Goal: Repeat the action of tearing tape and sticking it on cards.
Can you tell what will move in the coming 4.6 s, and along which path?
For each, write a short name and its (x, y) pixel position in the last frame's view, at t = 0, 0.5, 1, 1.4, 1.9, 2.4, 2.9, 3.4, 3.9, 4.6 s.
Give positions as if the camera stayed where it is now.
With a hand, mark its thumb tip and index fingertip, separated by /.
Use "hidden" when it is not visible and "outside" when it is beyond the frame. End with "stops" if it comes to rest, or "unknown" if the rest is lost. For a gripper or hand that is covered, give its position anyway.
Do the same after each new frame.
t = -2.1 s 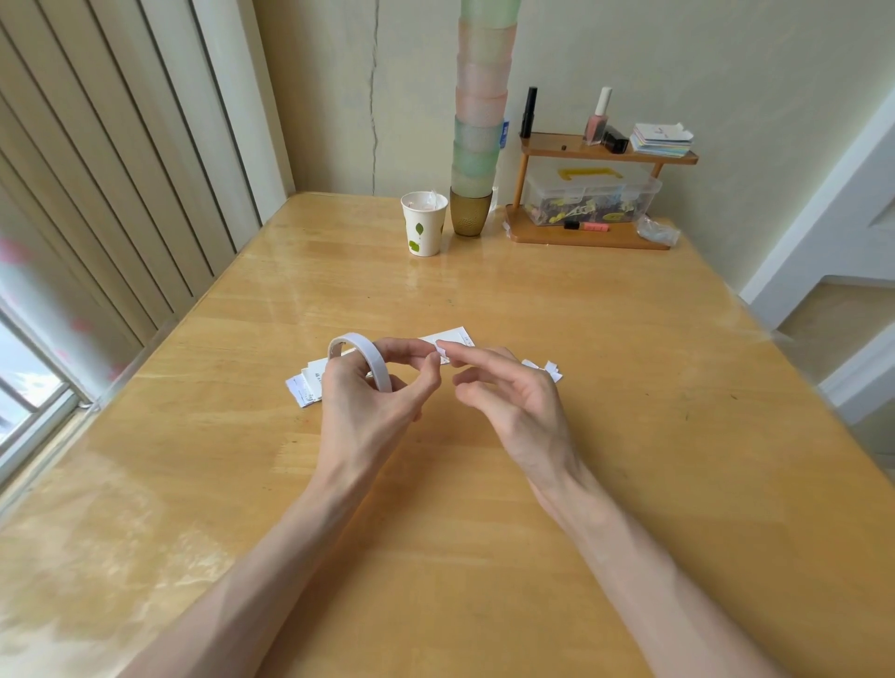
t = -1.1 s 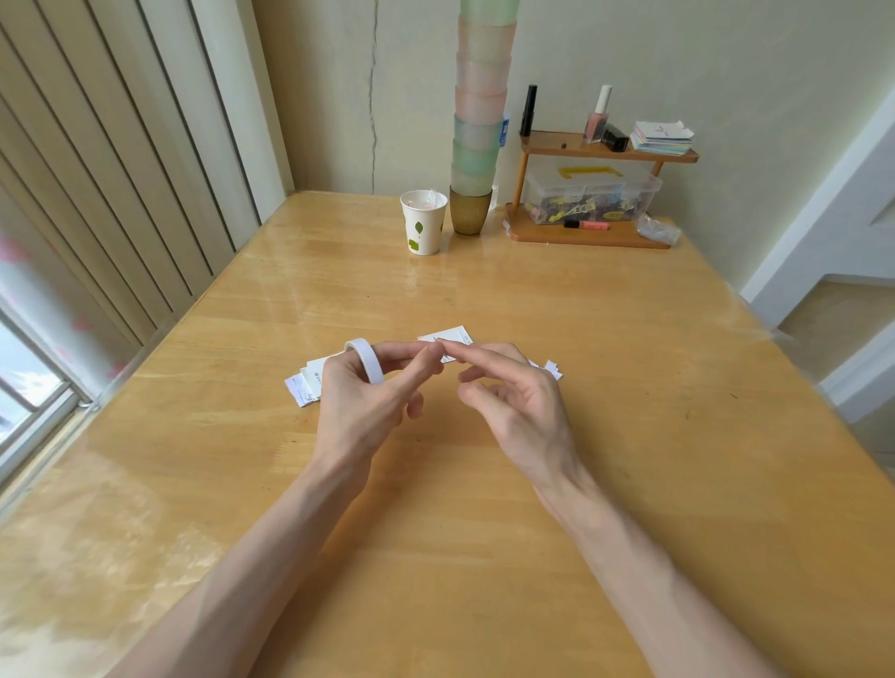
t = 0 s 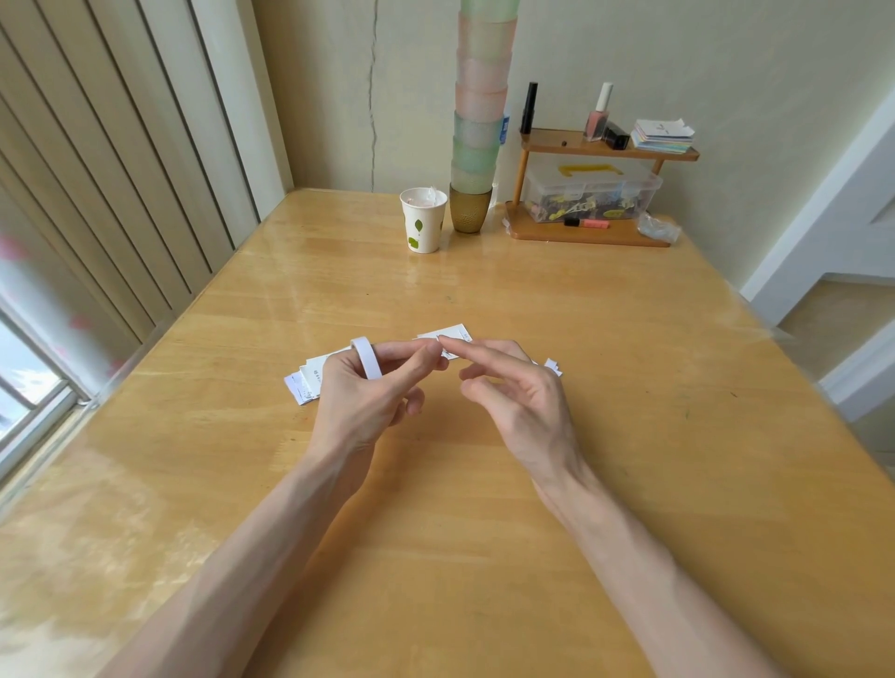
small piece of double-sided tape: (439, 341) (444, 340) (455, 351) (472, 357) (445, 337) (445, 347) (441, 351) (450, 359) (449, 364) hidden
left hand: (432, 341)/(440, 353) (435, 340)/(441, 352) (430, 333)/(422, 346) (441, 340)/(434, 353) (445, 347)/(439, 361) (439, 344)/(439, 358) (435, 356)/(436, 371) (436, 371)/(439, 376) (436, 366)/(438, 376) (425, 342)/(438, 350)
right hand: (470, 386)/(441, 340) (471, 377)/(444, 342) (466, 362)/(459, 356) (479, 365)/(468, 362) (469, 384)/(446, 339) (470, 382)/(444, 336) (466, 380)/(444, 347) (478, 362)/(452, 363) (469, 360)/(486, 313) (538, 368)/(535, 338)

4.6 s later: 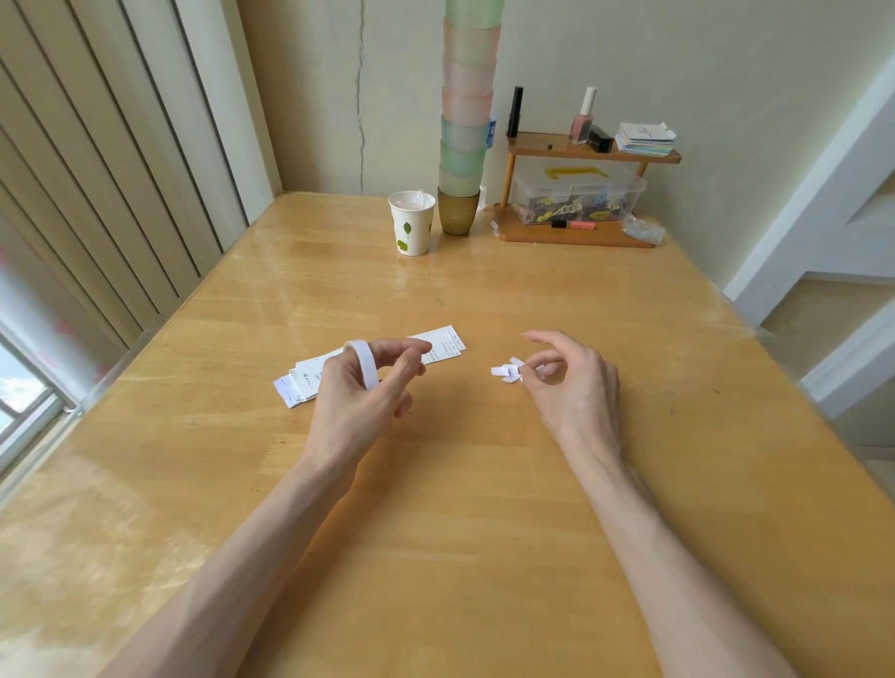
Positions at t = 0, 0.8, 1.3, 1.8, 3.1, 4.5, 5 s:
white tape roll: (362, 362) (319, 349) (346, 358) (342, 360) (365, 365) (376, 370) (376, 370)
white card with red logo: hidden hidden (422, 363) (452, 419) stops
left hand: (413, 343)/(426, 352) (361, 331)/(379, 328) (413, 348)/(406, 358) (395, 365)/(398, 373) (442, 367)/(429, 379) (441, 379)/(427, 392) (441, 380)/(426, 389)
right hand: (525, 368)/(522, 338) (417, 344)/(441, 298) (422, 365)/(447, 309) (459, 407)/(462, 370) (455, 388)/(438, 383) (451, 379)/(449, 365) (454, 380)/(454, 383)

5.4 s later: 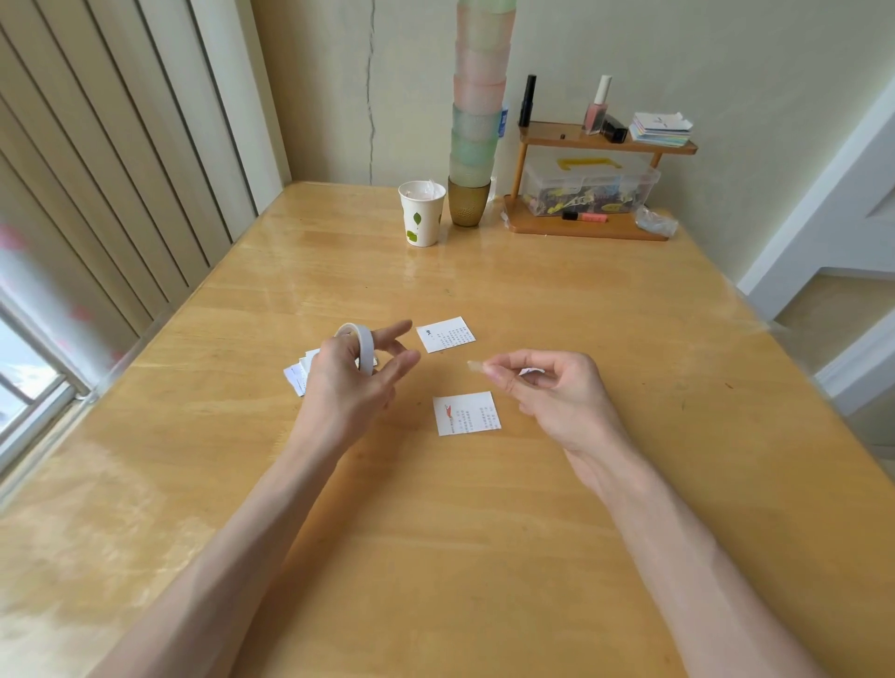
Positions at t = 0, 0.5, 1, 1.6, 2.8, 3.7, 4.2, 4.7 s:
white tape roll: (358, 348) (371, 357) (385, 374) (397, 381) stops
small piece of double-sided tape: (477, 366) (464, 407) hidden hidden hidden hidden hidden hidden
left hand: (411, 349)/(407, 330) (431, 379)/(431, 377) (448, 424)/(442, 414) (454, 426)/(460, 418) (453, 423)/(465, 412) (455, 424)/(468, 413) (455, 425)/(468, 414) (451, 424)/(462, 408)
right hand: (487, 364)/(486, 366) (467, 400)/(469, 410) (472, 406)/(473, 411) (473, 401)/(474, 408) (474, 400)/(478, 405) (480, 403)/(479, 413) (476, 391)/(482, 390) (466, 400)/(476, 392)

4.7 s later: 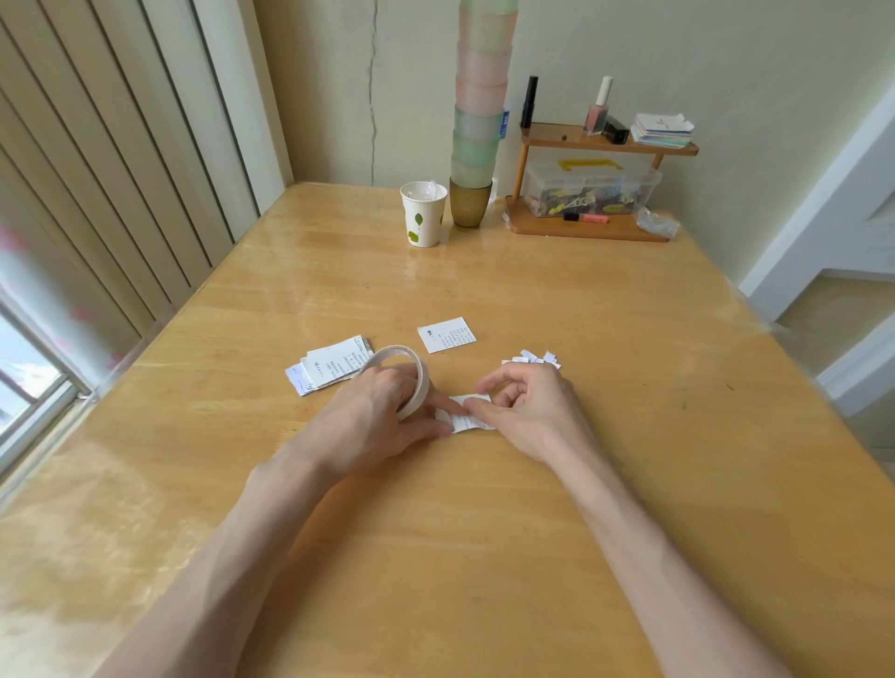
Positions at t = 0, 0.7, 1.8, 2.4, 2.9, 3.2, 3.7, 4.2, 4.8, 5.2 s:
white tape roll: (396, 380) (393, 374) (375, 360) (346, 345) (372, 353) (357, 349) (352, 348) (356, 351) (361, 355) (318, 342)
white card with dark logo: (446, 334) (446, 334) (446, 334) (429, 334) (459, 378) (467, 404) (464, 413) stops
left hand: (452, 424)/(462, 408) (467, 423)/(448, 404) (445, 382)/(427, 386) (416, 333)/(409, 341) (435, 361)/(427, 373) (410, 347)/(413, 350) (406, 349)/(411, 350) (416, 365)/(413, 361) (418, 378)/(417, 372) (371, 354)/(380, 351)
right hand: (467, 400)/(477, 392) (470, 389)/(484, 368) (456, 343)/(465, 318) (427, 345)/(438, 325) (479, 365)/(484, 366) (483, 381)/(490, 378) (476, 390)/(486, 386) stops

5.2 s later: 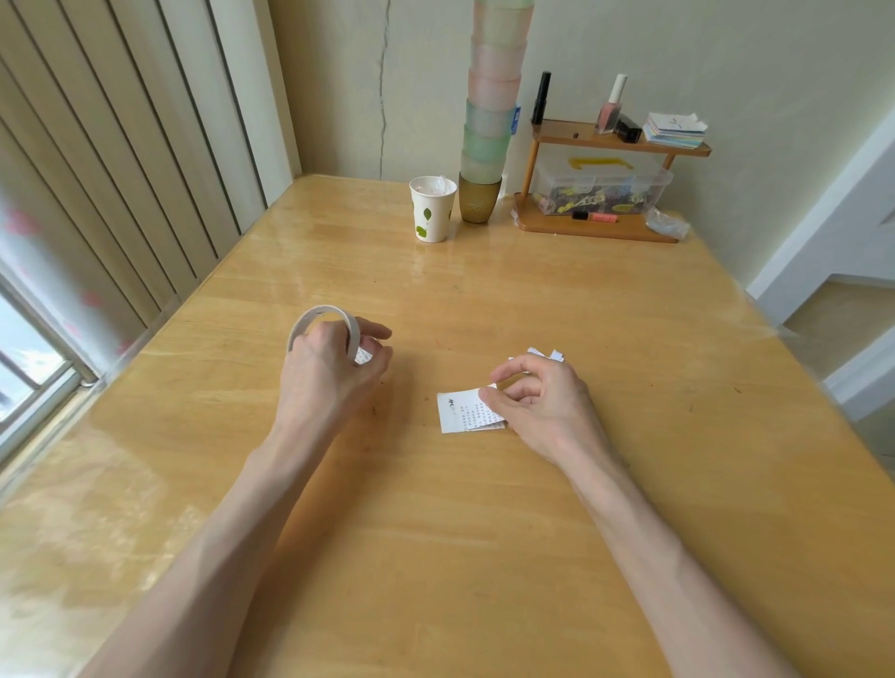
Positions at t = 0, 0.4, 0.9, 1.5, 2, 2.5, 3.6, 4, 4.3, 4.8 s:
white tape roll: (326, 334) (386, 356) (401, 368) (398, 368) (390, 359) (403, 356) (402, 351) (400, 350) (406, 356) (398, 348)
white card with dark logo: (470, 410) (471, 409) (472, 410) (469, 412) (472, 413) (478, 369) (467, 366) (471, 364) (470, 364) (465, 368)
left hand: (378, 348)/(387, 346) (444, 390)/(441, 381) (465, 405)/(451, 402) (464, 406)/(449, 395) (466, 396)/(447, 377) (464, 362)/(444, 385) (463, 356)/(445, 384) (459, 354)/(445, 386) (465, 363)/(452, 391) (463, 356)/(439, 385)
right hand: (483, 388)/(494, 384) (483, 390)/(492, 384) (483, 390)/(490, 384) (470, 403)/(475, 372) (481, 400)/(486, 391) (478, 364)/(482, 369) (475, 357)/(483, 371) (469, 352)/(482, 371) (472, 349)/(489, 377) (470, 354)/(480, 359)

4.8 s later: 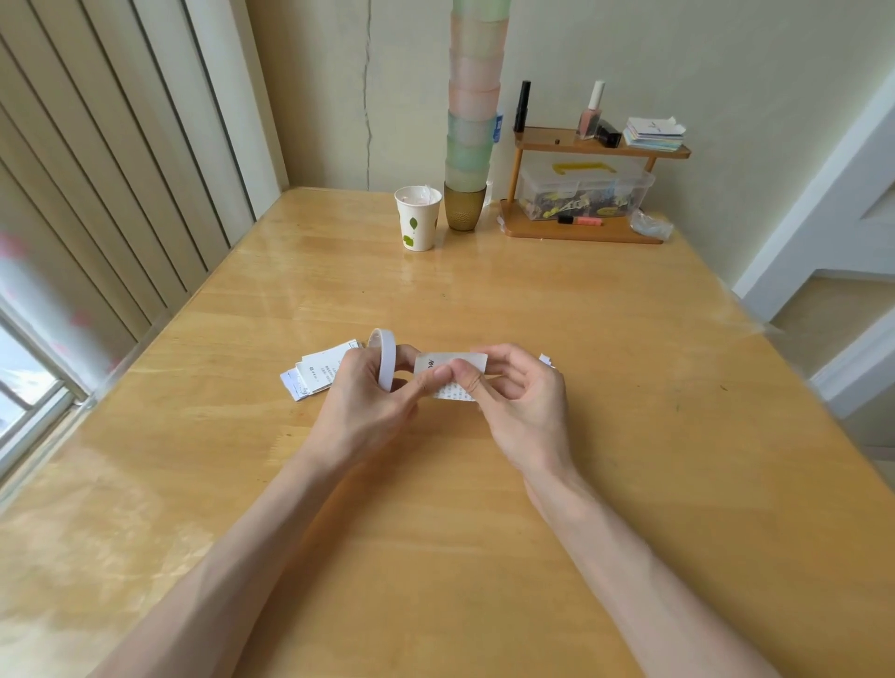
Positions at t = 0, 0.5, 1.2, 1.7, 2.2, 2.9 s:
white tape roll: (383, 358) (381, 358) (360, 352) (229, 328) (303, 325) (373, 346)
white card with dark logo: (450, 376) (448, 369) (431, 361) (339, 349) hidden hidden
left hand: (448, 364)/(425, 394) (442, 358)/(428, 384) (428, 348)/(413, 370) (290, 296)/(291, 299) (349, 312)/(369, 338) (403, 331)/(421, 328)
right hand: (455, 362)/(466, 366) (464, 360)/(473, 366) (459, 362)/(466, 372) (369, 345)/(370, 353) (379, 337)/(373, 324) (404, 345)/(404, 342)

